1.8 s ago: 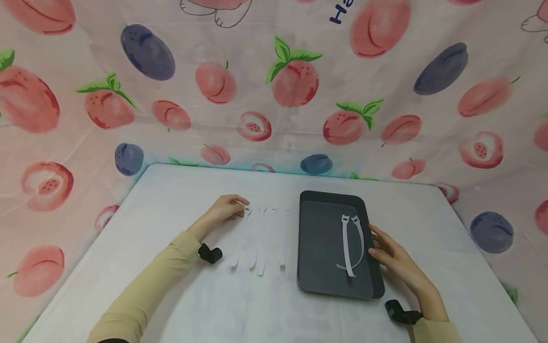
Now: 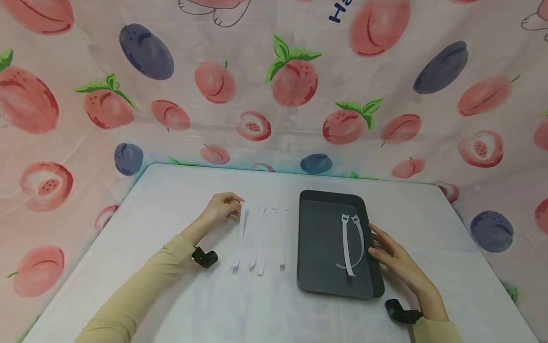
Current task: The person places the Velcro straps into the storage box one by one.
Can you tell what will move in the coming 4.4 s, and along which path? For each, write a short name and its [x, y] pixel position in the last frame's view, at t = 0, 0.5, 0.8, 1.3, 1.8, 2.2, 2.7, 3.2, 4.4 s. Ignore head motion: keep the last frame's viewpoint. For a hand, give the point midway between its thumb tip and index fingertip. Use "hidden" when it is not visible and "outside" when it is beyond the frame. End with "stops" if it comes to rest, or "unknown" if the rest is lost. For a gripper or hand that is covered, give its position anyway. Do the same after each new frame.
white Velcro strap: [239, 236] [240, 237] [239, 236] [238, 237] [239, 237] [239, 237] [242, 238] [250, 241] [308, 239]
left hand: [243, 204] [245, 203] [244, 202] [243, 203] [245, 198] [247, 197] [253, 199] [265, 198] [320, 193]

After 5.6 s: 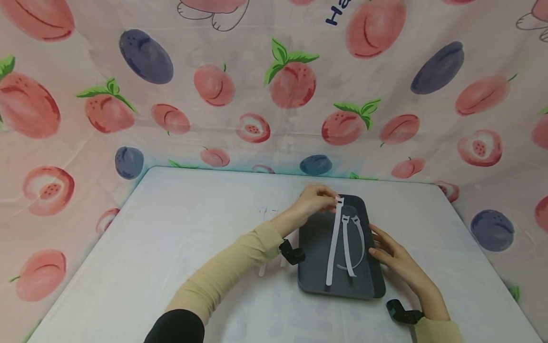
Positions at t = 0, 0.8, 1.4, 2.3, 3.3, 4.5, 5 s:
left hand: [340, 200] [341, 209] [337, 215] [334, 214] [331, 208] [292, 205] [274, 202]

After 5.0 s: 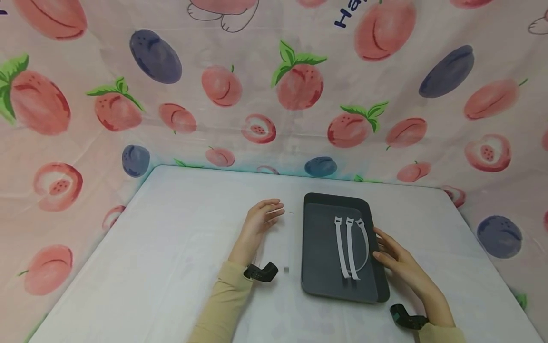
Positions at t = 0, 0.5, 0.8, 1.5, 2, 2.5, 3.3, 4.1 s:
left hand: [279, 203] [264, 200] [260, 201] [261, 203] [266, 204] stops

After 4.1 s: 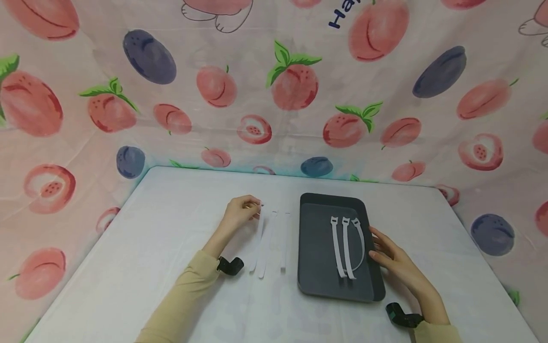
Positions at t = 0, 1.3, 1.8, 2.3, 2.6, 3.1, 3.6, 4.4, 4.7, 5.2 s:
white Velcro strap: [258, 239] [254, 251] [257, 260] [292, 254] [311, 254] [328, 253] [329, 244] [324, 248] stops
left hand: [262, 206] [256, 211] [270, 212] [307, 212] [328, 213] [340, 210] [332, 207] [325, 215] stops

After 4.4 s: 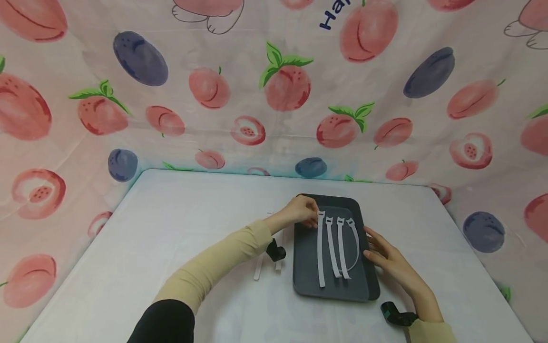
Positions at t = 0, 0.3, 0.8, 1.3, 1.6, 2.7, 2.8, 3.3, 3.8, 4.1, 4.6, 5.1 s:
left hand: [320, 215] [320, 216] [320, 215] [319, 212] [319, 208] [306, 209] [299, 210] [276, 204] [263, 202] [261, 203] [267, 205] [270, 206]

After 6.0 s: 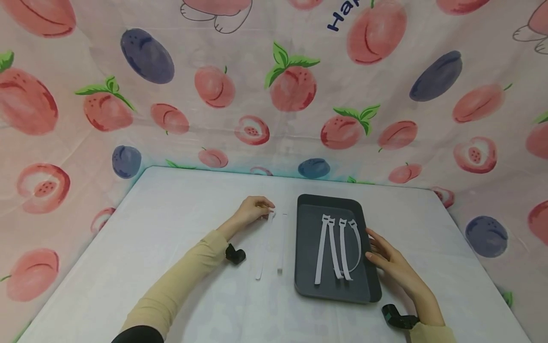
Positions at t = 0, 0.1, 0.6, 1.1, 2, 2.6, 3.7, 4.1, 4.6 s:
white Velcro strap: [265, 245] [265, 245] [264, 245] [263, 244] [262, 247] [262, 251] [272, 251] [288, 253] [310, 247]
left hand: [274, 209] [273, 208] [270, 207] [268, 206] [270, 210] [268, 211] [281, 209] [301, 205] [322, 198]

